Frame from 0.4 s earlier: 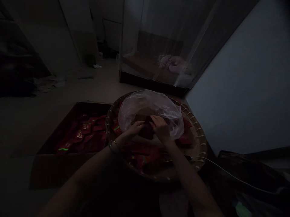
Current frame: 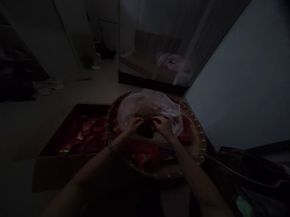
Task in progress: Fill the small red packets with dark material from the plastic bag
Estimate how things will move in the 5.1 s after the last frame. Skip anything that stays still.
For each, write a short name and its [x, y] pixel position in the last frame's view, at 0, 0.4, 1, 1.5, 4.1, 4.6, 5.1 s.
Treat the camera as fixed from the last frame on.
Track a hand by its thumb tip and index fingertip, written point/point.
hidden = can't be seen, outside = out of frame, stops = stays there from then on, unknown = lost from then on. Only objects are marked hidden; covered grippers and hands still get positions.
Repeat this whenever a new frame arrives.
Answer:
small red packet: [148, 125] [149, 121] [147, 124] [144, 121] [148, 123] [140, 117] [144, 120]
left hand: [144, 121]/[146, 121] [145, 117]/[147, 117] [144, 127]/[146, 120] [142, 125]/[145, 119] [146, 129]/[147, 124] [142, 123]/[142, 120] [143, 126]/[144, 122]
right hand: [153, 120]/[151, 119] [149, 120]/[147, 120] [154, 117]/[151, 121] [147, 135]/[144, 130] [155, 117]/[154, 116] [142, 134]/[137, 132] [153, 121]/[151, 120]

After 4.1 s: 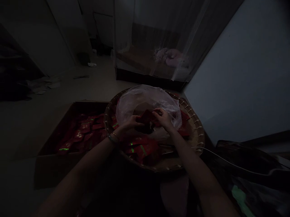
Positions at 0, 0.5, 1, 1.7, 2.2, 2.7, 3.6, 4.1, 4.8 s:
small red packet: [147, 119] [139, 114] [142, 116] [142, 120] [137, 112] [139, 113] [140, 118] [144, 119] [151, 124]
left hand: [144, 125]/[145, 121] [141, 120]/[141, 116] [142, 122]/[142, 119] [143, 125]/[144, 122] [137, 118]/[138, 114] [138, 119]/[139, 116] [141, 123]/[143, 119] [144, 126]/[146, 122] [152, 123]/[151, 125]
right hand: [153, 113]/[153, 112] [141, 131]/[136, 128] [151, 118]/[149, 116] [146, 115]/[144, 113] [142, 124]/[139, 121] [147, 119]/[144, 118] [144, 111]/[142, 109] [144, 112]/[144, 113] [152, 123]/[154, 123]

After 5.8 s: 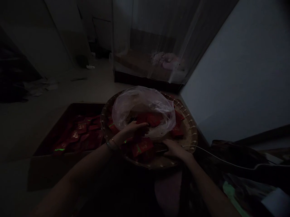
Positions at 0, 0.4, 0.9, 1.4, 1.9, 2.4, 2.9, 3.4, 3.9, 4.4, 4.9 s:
small red packet: [142, 128] [142, 131] [150, 130] [149, 129] [149, 130] [144, 137] [138, 145] stops
small red packet: hidden hidden hidden hidden hidden hidden [151, 119] [151, 119] [148, 120] [142, 124] [142, 121]
black corded heat sealer: [169, 149] [169, 133] [162, 125] [161, 124] [160, 126] [170, 146] [171, 152] stops
left hand: [148, 124]/[149, 126] [149, 126]/[150, 128] [156, 138]/[154, 137] [153, 137]/[152, 137] [153, 138]/[150, 138] unknown
right hand: [165, 155]/[160, 145] [168, 139]/[165, 130] [159, 127]/[156, 123] [158, 127]/[156, 125] [157, 128]/[155, 125] [171, 151]/[167, 146] [154, 120]/[156, 118] [154, 122]/[156, 118] [152, 118]/[152, 118] [145, 117]/[144, 109] [144, 118]/[146, 118]

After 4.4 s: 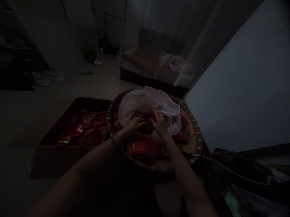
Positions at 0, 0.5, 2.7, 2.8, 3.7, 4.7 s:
small red packet: [148, 125] [148, 122] [143, 118] [143, 118] [143, 119] [148, 121]
left hand: [147, 122]/[145, 126] [146, 123]/[146, 124] [143, 121]/[143, 114] [143, 121]/[143, 114] [144, 122]/[145, 116] [146, 122]/[147, 121]
right hand: [151, 118]/[152, 110] [150, 119]/[152, 119] unknown

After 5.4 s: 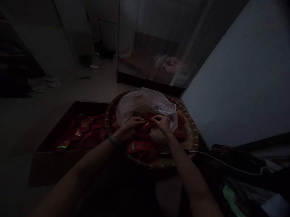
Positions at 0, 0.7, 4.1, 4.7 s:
small red packet: [147, 125] [148, 135] hidden hidden
left hand: [147, 122]/[146, 124] [156, 133]/[156, 132] [142, 122]/[145, 121] [143, 121]/[144, 116]
right hand: [150, 118]/[151, 119] [171, 155]/[164, 145] [146, 117]/[142, 111] [150, 120]/[147, 119]

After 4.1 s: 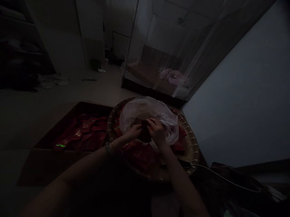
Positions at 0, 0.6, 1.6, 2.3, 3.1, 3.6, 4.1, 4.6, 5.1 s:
small red packet: [145, 130] [148, 129] [149, 126] [143, 127] [148, 127] [148, 128] [145, 129] [136, 123] [136, 124]
left hand: [145, 129]/[147, 129] [146, 129]/[147, 124] [145, 128]/[145, 126] [143, 127]/[146, 121] [143, 127]/[143, 129] [142, 122]/[143, 123] [143, 129]/[146, 123] [138, 126]/[138, 119] [138, 128]/[138, 121]
right hand: [149, 125]/[146, 119] [152, 129]/[150, 127] [156, 124]/[156, 124] [148, 128]/[144, 122] [150, 127]/[150, 127] [150, 125]/[147, 126] [148, 124]/[145, 126] [142, 136]/[138, 128] [144, 133]/[140, 131]

